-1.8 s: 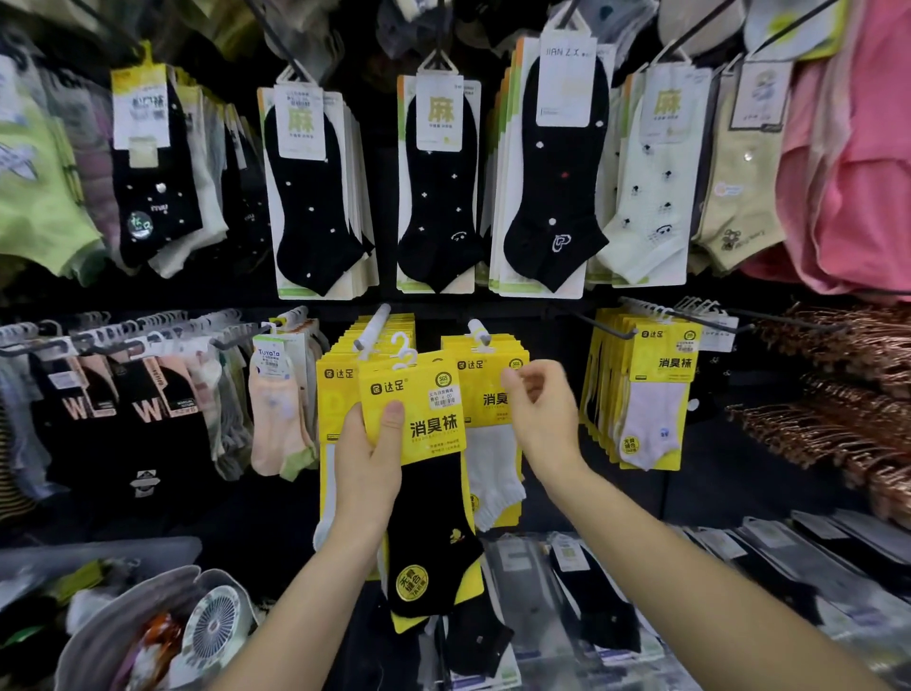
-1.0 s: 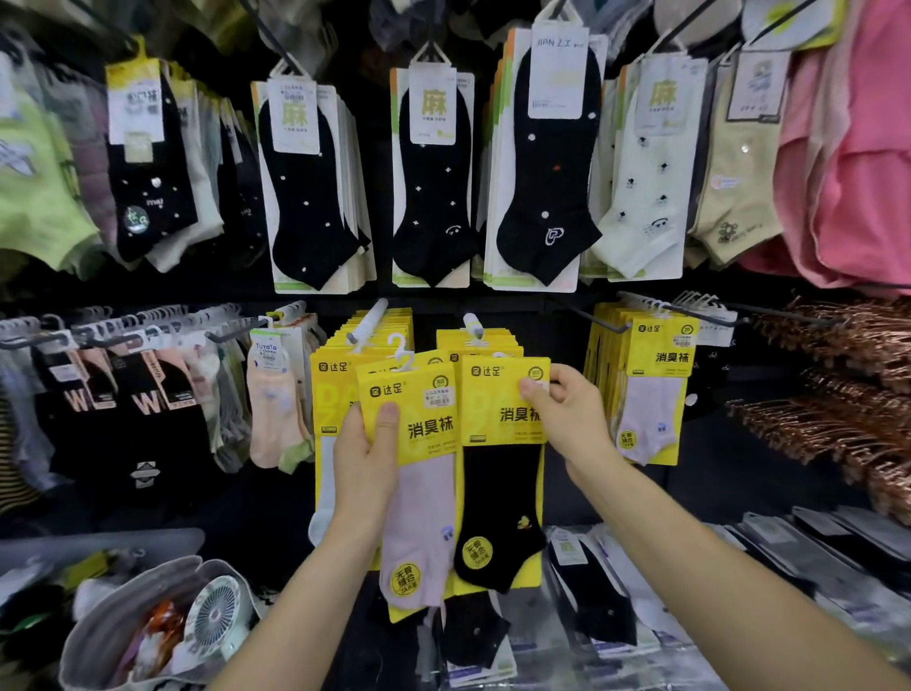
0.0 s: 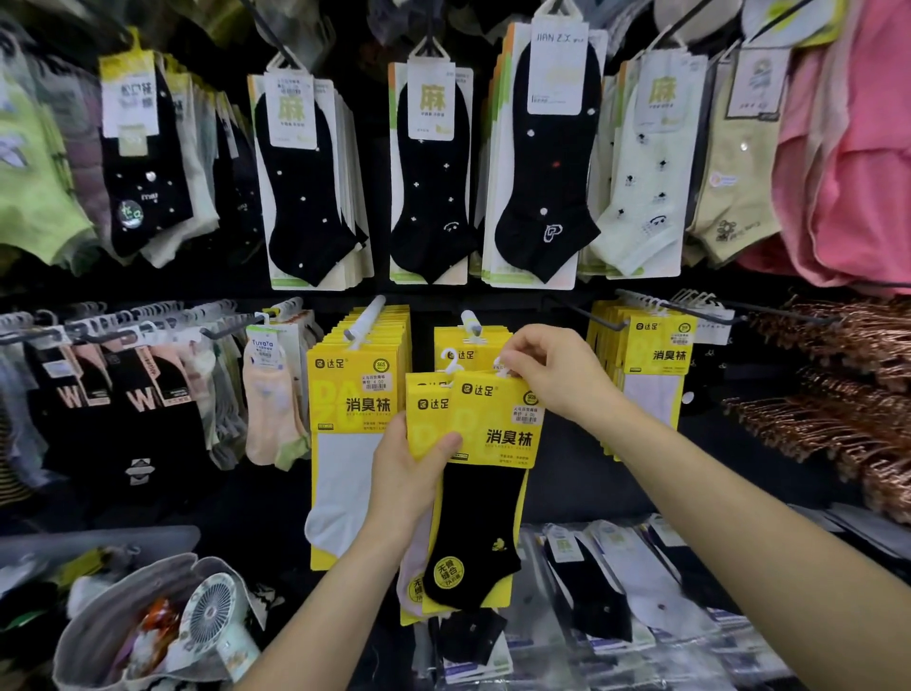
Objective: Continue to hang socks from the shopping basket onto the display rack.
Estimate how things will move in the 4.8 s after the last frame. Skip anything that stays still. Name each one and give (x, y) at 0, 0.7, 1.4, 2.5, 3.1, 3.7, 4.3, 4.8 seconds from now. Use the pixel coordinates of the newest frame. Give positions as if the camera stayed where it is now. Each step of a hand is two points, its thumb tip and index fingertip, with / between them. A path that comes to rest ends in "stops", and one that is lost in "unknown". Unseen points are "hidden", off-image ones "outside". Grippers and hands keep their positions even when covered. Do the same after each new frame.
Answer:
black socks on yellow card: (481, 489) (473, 430) (495, 352) hidden hidden hidden hidden hidden
lilac socks on yellow card: (420, 513) (367, 492) (467, 490) (502, 437) (507, 445) (512, 452) hidden hidden
grey socks on yellow card: hidden hidden hidden (447, 493) (483, 453) (470, 439) (482, 436) (475, 539)
left hand: (456, 431)/(440, 414) (354, 408)/(338, 373) (452, 405)/(444, 398) (430, 411)/(435, 417) (463, 392)/(453, 382) (470, 370)/(446, 347) (472, 391)/(458, 369) outside/(456, 690)
right hand: (498, 353)/(499, 363) (474, 320)/(476, 324) (481, 379)/(494, 386) (498, 346)/(502, 359) (496, 342)/(501, 347) (487, 369)/(518, 331) (486, 386)/(489, 361) outside

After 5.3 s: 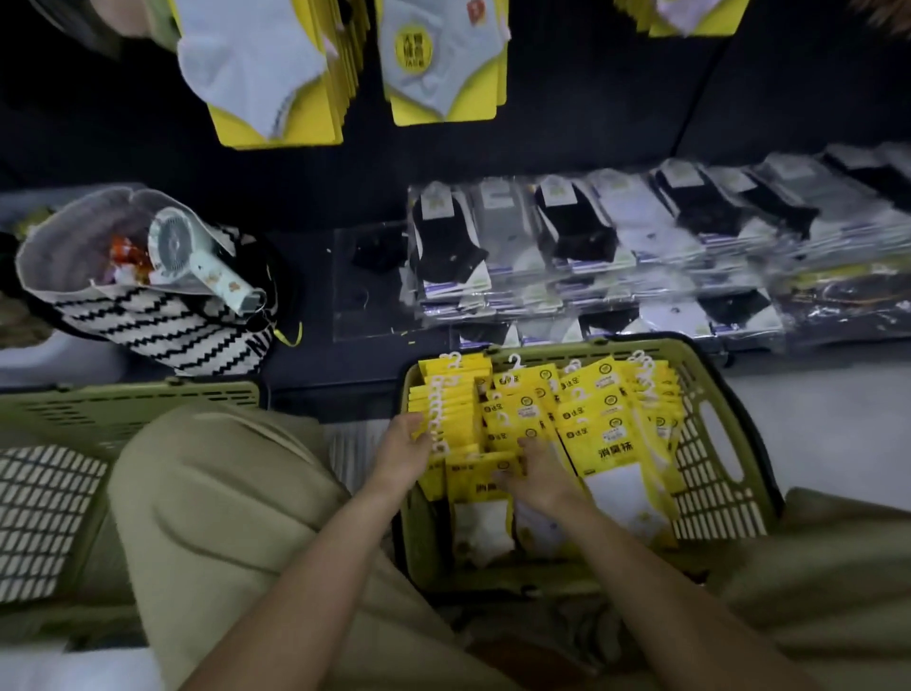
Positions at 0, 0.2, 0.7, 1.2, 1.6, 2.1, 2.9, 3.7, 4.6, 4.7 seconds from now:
white socks on yellow card: (483, 510) (464, 511) (460, 509) (476, 451) (511, 342) (517, 79) outside outside hidden hidden
left hand: (423, 432)/(417, 418) (411, 435)/(411, 420) (414, 441)/(413, 418) (491, 393)/(465, 366) (498, 252)/(485, 246) (486, 1)/outside outside outside outside outside
right hand: (490, 471)/(507, 451) (464, 472)/(477, 443) (453, 492)/(465, 455) (498, 391)/(514, 360) (535, 256)/(542, 250) outside outside outside outside outside

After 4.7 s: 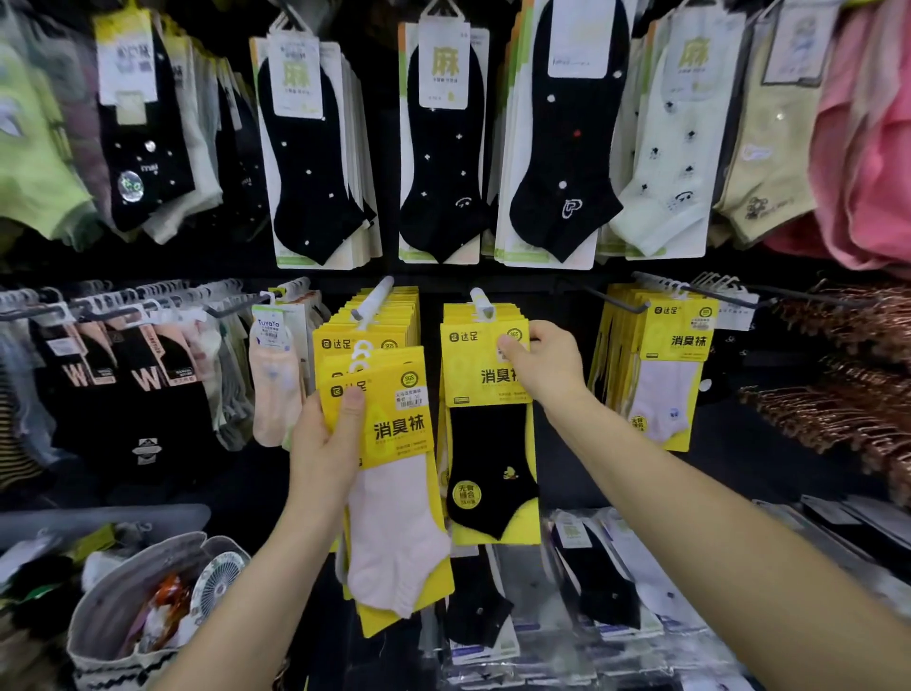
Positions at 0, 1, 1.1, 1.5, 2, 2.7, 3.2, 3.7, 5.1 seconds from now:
black socks on yellow card: (490, 430) (492, 339) (492, 339) hidden hidden hidden hidden hidden hidden
pale pink socks on yellow card: (391, 492) (501, 484) (499, 484) (511, 457) (496, 422) (493, 329) hidden hidden hidden
cream socks on yellow card: hidden (442, 489) (441, 490) (447, 479) (405, 462) (479, 463) (490, 456) (492, 429) hidden
grey socks on yellow card: hidden hidden hidden hidden hidden hidden hidden (402, 479) (494, 426)
left hand: (357, 384)/(367, 370) (452, 396)/(446, 383) (454, 397)/(447, 384) (444, 389)/(441, 373) (379, 384)/(374, 369) (456, 389)/(448, 379) (467, 387)/(459, 383) (371, 406)/(380, 395) (474, 388)/(453, 359)
right hand: (501, 333)/(502, 338) (516, 368)/(531, 362) (510, 358)/(520, 348) (519, 321)/(515, 329) (492, 304)/(490, 314) (502, 352)/(520, 352) (511, 314)/(509, 324) (485, 303)/(486, 305) (504, 303)/(501, 310)

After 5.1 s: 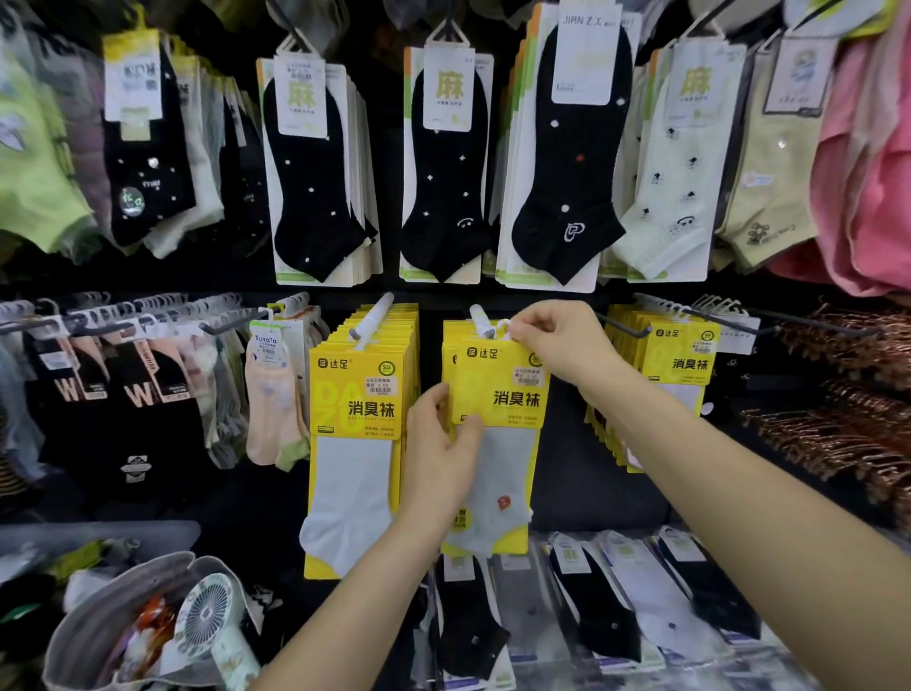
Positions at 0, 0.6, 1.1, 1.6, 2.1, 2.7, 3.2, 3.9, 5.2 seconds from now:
grey socks on yellow card: (492, 449) (489, 455) (486, 451) (489, 456) (488, 453) (492, 568) stops
left hand: (473, 411)/(452, 380) (480, 375)/(473, 350) (434, 342)/(475, 348) (444, 327)/(475, 344) (439, 371)/(489, 377) (322, 430)/(315, 398) (333, 458)/(338, 415) outside outside
right hand: (505, 325)/(502, 332) (489, 394)/(494, 373) (544, 343)/(517, 348) (550, 316)/(516, 331) (540, 374)/(509, 382) (412, 476)/(422, 433) (364, 486)/(375, 424) outside outside

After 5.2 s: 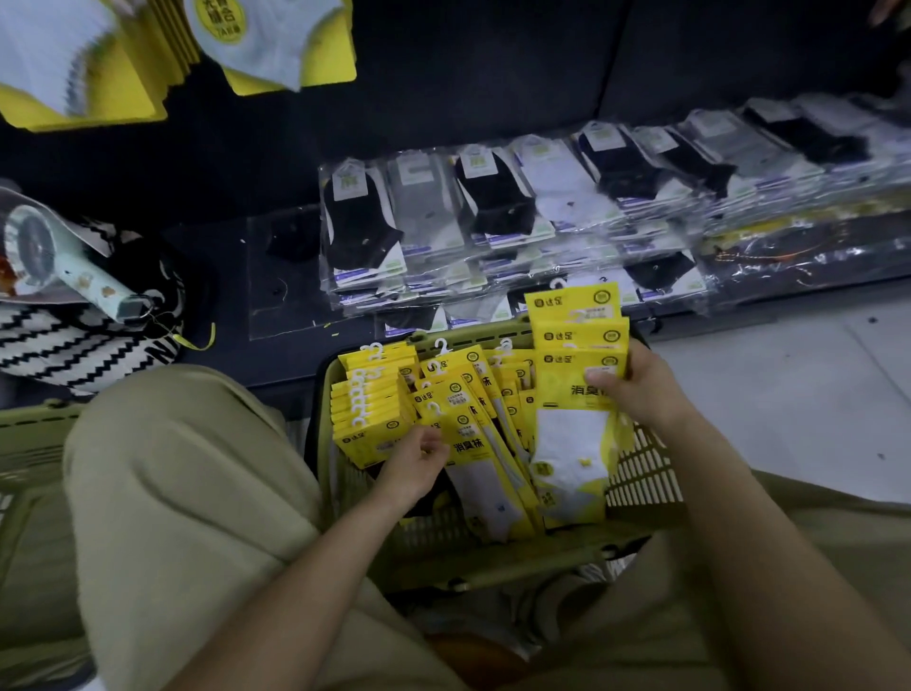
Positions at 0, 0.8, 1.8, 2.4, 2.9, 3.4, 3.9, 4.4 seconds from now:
white butterfly socks on yellow card: (575, 435) (457, 480) (466, 497) (469, 499) (465, 494) (464, 483) (440, 296) (372, 6)
cream socks on yellow card: hidden hidden hidden hidden hidden hidden (431, 130) outside
left hand: (448, 444)/(441, 427) (446, 447)/(442, 432) (467, 498)/(445, 435) (461, 497)/(440, 434) (463, 480)/(448, 440) (457, 456)/(437, 430) (442, 224)/(435, 213) outside
right hand: (577, 375)/(581, 357) (458, 447)/(497, 395) (478, 507)/(490, 438) (484, 497)/(487, 465) (472, 475)/(495, 433) (476, 458)/(489, 431) (459, 235)/(494, 221) outside

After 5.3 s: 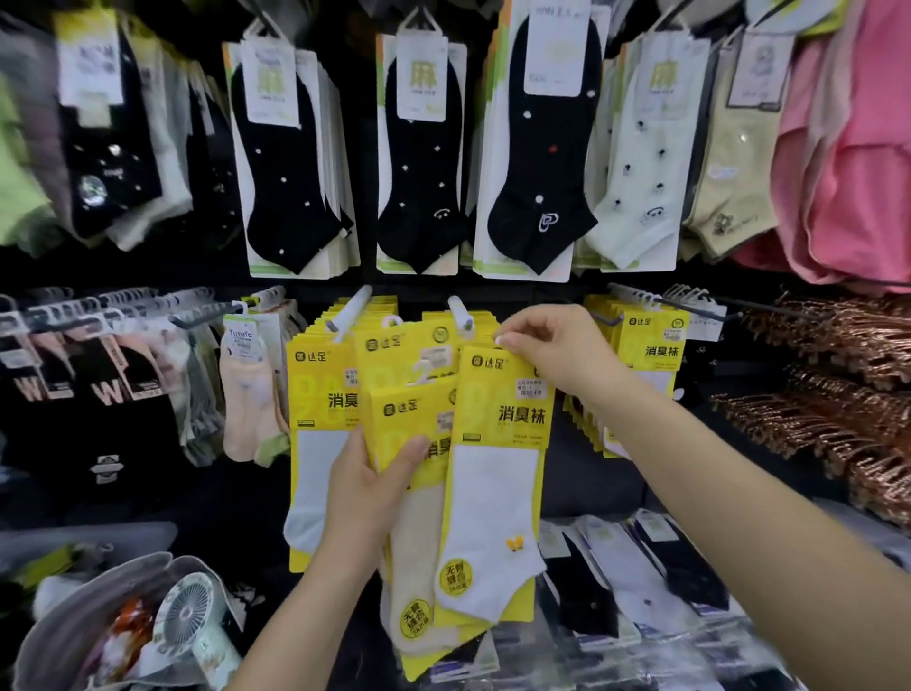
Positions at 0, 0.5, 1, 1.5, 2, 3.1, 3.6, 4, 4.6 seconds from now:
white butterfly socks on yellow card: (495, 482) (478, 447) (478, 436) hidden hidden hidden hidden hidden hidden
cream socks on yellow card: (417, 527) (340, 512) (407, 518) (499, 532) (475, 544) (479, 449) hidden hidden hidden
cream socks on yellow card: (406, 370) (306, 370) (379, 356) (437, 434) (433, 436) (391, 465) (462, 495) (483, 478) (470, 446)
lilac socks on yellow card: hidden hidden hidden hidden hidden (389, 621) (442, 655) (430, 598) (360, 547)
left hand: (421, 436)/(407, 418) (332, 425)/(322, 404) (392, 424)/(378, 407) (453, 429)/(453, 415) (438, 437)/(444, 432) (367, 428)/(374, 419) (452, 455)/(453, 443) (405, 443)/(434, 450) (323, 438)/(355, 444)
right hand: (494, 336)/(491, 339) (468, 315)/(464, 318) (477, 338)/(476, 314) (509, 390)/(531, 396) (490, 372)/(496, 384) (475, 321)/(476, 330) (472, 336)/(472, 349) (501, 316)/(496, 330) (477, 313)/(480, 323)

